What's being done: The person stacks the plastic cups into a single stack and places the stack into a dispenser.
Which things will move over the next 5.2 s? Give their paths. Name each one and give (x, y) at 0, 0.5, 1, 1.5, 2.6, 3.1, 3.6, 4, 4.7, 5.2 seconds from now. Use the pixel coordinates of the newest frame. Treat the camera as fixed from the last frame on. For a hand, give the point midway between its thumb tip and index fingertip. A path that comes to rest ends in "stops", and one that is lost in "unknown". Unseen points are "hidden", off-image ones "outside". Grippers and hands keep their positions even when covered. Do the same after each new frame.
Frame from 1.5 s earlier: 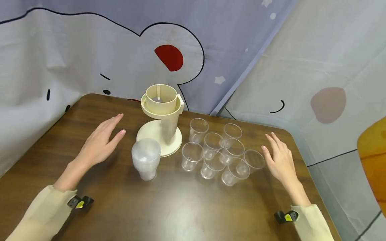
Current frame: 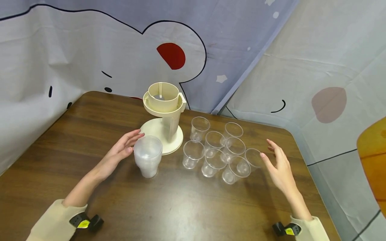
clear plastic cup: (252, 161) (252, 161) (252, 161) (252, 161) (252, 161) (252, 161) (252, 161) (254, 160) (264, 159) (266, 158)
left hand: (138, 138) (148, 148) (150, 151) (152, 152) (152, 152) (151, 152) (151, 153) (150, 152) stops
right hand: (263, 145) (261, 148) (258, 151) (258, 153) (254, 159) (252, 157) (251, 157) (254, 157) (264, 156) (266, 153)

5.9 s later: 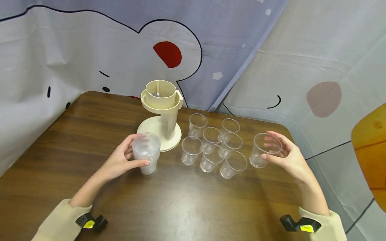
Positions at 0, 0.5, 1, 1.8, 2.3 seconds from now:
clear plastic cup: (264, 149) (254, 148) (235, 141) (217, 139) (209, 134)
right hand: (263, 143) (252, 142) (234, 135) (215, 133) (208, 129)

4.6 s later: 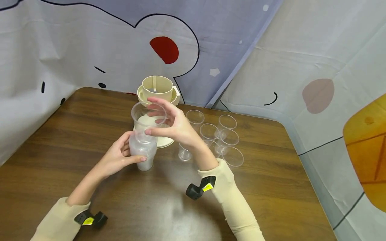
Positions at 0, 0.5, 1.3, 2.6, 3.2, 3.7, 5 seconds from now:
clear plastic cup: (148, 121) (146, 126) (144, 134) (143, 142) stops
right hand: (149, 115) (146, 121) (144, 129) (143, 132) (142, 135) (145, 132) (189, 140)

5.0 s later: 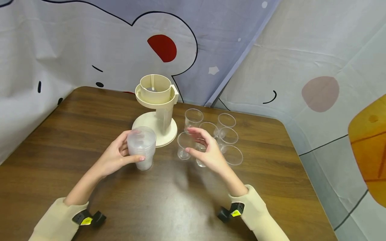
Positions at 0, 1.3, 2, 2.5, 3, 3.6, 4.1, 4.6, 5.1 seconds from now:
right hand: (187, 139) (227, 142) (242, 146) (243, 150) (238, 154) (233, 156) stops

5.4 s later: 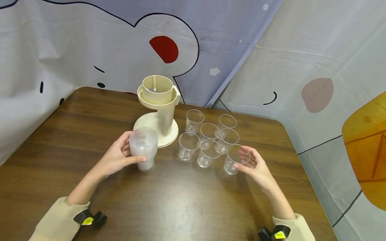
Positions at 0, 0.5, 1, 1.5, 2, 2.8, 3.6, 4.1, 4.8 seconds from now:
clear plastic cup: (236, 159) (239, 157) (237, 154) (231, 151) (229, 148) (225, 142) (214, 135) (208, 131) (196, 124)
right hand: (237, 155) (239, 154) (238, 150) (231, 147) (229, 144) (225, 137) (216, 130) (211, 127) (200, 121)

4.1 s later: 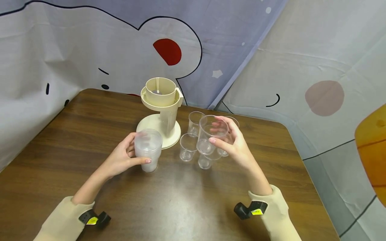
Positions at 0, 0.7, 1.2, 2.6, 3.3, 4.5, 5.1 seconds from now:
clear plastic cup: (210, 133) (198, 126) (189, 123) (163, 123) (153, 127) (149, 135) (149, 138)
right hand: (213, 129) (203, 123) (193, 120) (170, 118) (160, 122) (154, 130) (153, 133)

